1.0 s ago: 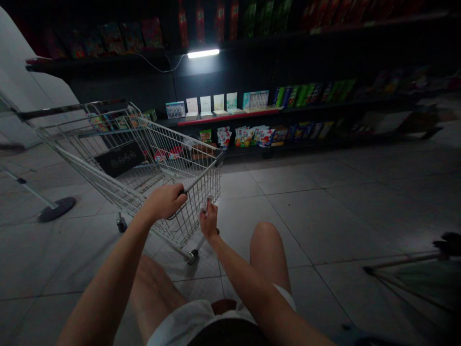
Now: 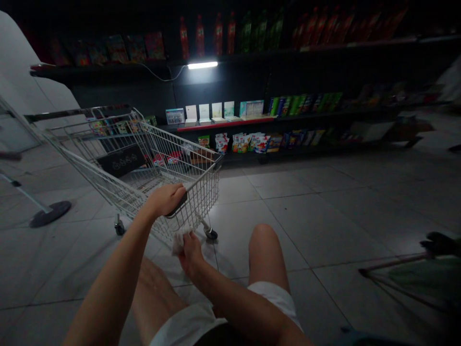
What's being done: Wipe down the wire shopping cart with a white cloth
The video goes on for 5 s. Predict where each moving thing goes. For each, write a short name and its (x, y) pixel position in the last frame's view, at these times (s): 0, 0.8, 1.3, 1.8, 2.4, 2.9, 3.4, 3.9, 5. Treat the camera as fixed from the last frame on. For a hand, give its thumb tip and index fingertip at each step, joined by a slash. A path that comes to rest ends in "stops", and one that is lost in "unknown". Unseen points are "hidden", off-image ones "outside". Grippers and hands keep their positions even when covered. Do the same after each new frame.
wire shopping cart: (147, 178) (146, 175) (147, 175) (149, 175) (149, 175) (147, 177) (148, 179) (150, 178) (156, 176)
white cloth: (181, 238) (179, 188) (205, 169) (206, 167) (203, 171) (186, 182) (194, 188) (195, 183) (207, 208)
left hand: (185, 186)/(182, 197) (168, 173)/(172, 160) (197, 192)/(181, 200) (182, 199)/(168, 207) (190, 189)/(179, 182) (190, 193)/(178, 194) (188, 204)/(174, 205) (188, 204)/(180, 199) (199, 192)/(196, 193)
right hand: (180, 228)/(181, 229) (191, 196)/(179, 188) (212, 167)/(205, 171) (214, 166)/(206, 168) (213, 178)/(201, 174) (190, 176)/(185, 181) (188, 193)/(184, 197) (197, 181)/(190, 187) (208, 219)/(203, 208)

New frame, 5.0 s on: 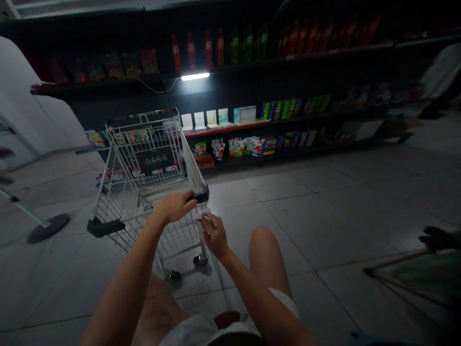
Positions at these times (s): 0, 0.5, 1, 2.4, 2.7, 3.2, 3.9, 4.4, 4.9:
white cloth: (204, 216) (199, 232) (219, 232) (212, 230) (220, 205) (207, 202) (188, 183) (198, 220) (196, 226)
left hand: (195, 201)/(192, 201) (197, 192)/(195, 200) (197, 194)/(193, 202) (196, 196)/(189, 204) (195, 196)/(188, 205) (195, 197)/(186, 203) (183, 201)/(174, 209) (197, 194)/(185, 203) (190, 197)/(182, 203)
right hand: (205, 227)/(200, 216) (202, 238)/(195, 228) (220, 234)/(217, 227) (212, 237)/(209, 234) (220, 211)/(218, 202) (212, 209)/(203, 202) (193, 178)/(190, 182) (200, 221)/(194, 215) (198, 232)/(191, 227)

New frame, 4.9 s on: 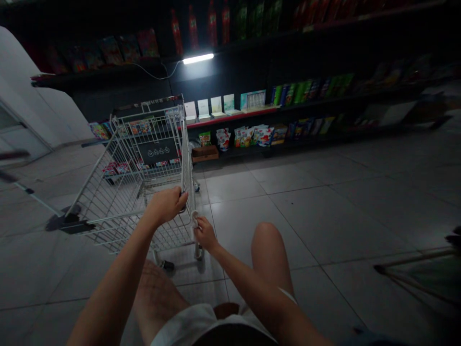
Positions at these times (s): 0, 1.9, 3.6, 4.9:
wire shopping cart: (144, 179) (152, 182) stops
white cloth: (196, 221) (182, 190) hidden (172, 201)
left hand: (187, 194)/(179, 200) (160, 220)/(148, 227) (160, 231)/(149, 236) (150, 235)/(138, 240)
right hand: (197, 227)/(191, 222) (178, 203)/(175, 187) unknown

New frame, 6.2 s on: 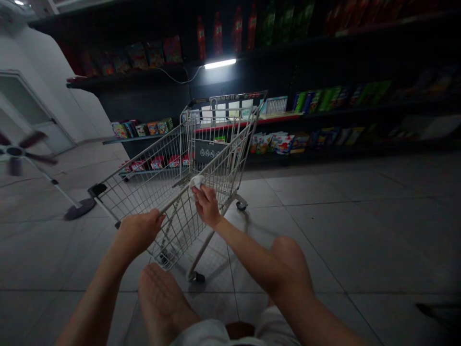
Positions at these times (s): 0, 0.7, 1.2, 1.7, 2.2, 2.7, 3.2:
white cloth: (197, 184) (200, 202) (196, 202) (204, 197) (201, 212) (179, 236) (156, 241)
left hand: (162, 218)/(153, 223) (166, 201)/(156, 210) (170, 196)/(165, 203) stops
right hand: (199, 196)/(194, 186) (198, 214)/(195, 200) (195, 214)/(195, 198) (202, 208)/(204, 194) (196, 219)/(200, 206) (172, 234)/(176, 225) (155, 230)/(153, 236)

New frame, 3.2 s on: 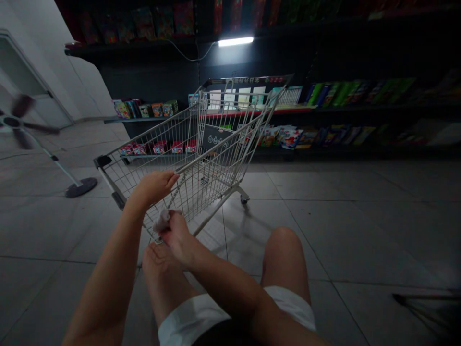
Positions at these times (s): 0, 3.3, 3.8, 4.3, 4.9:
wire shopping cart: (191, 163) (218, 183) (221, 182) (219, 181) (214, 180)
white cloth: (163, 221) hidden (243, 171) (243, 160) (314, 135)
left hand: (178, 178)/(173, 185) (211, 188)/(192, 187) (226, 183)/(200, 193) (224, 183)/(201, 192) (217, 181)/(198, 192)

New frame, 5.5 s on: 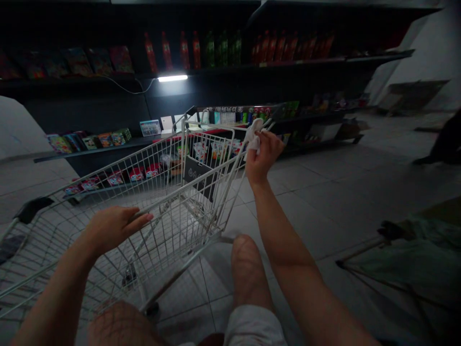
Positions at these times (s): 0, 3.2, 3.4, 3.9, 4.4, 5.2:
wire shopping cart: (151, 211) (129, 218) (129, 215) (125, 218) (133, 212) (134, 209)
white cloth: (254, 135) hidden (193, 164) (187, 226) (215, 168) (218, 162)
left hand: (151, 216)/(136, 226) (169, 190)/(160, 196) (169, 190)/(159, 197) (170, 188)/(162, 194) (220, 162)/(206, 167) (209, 169)/(196, 172)

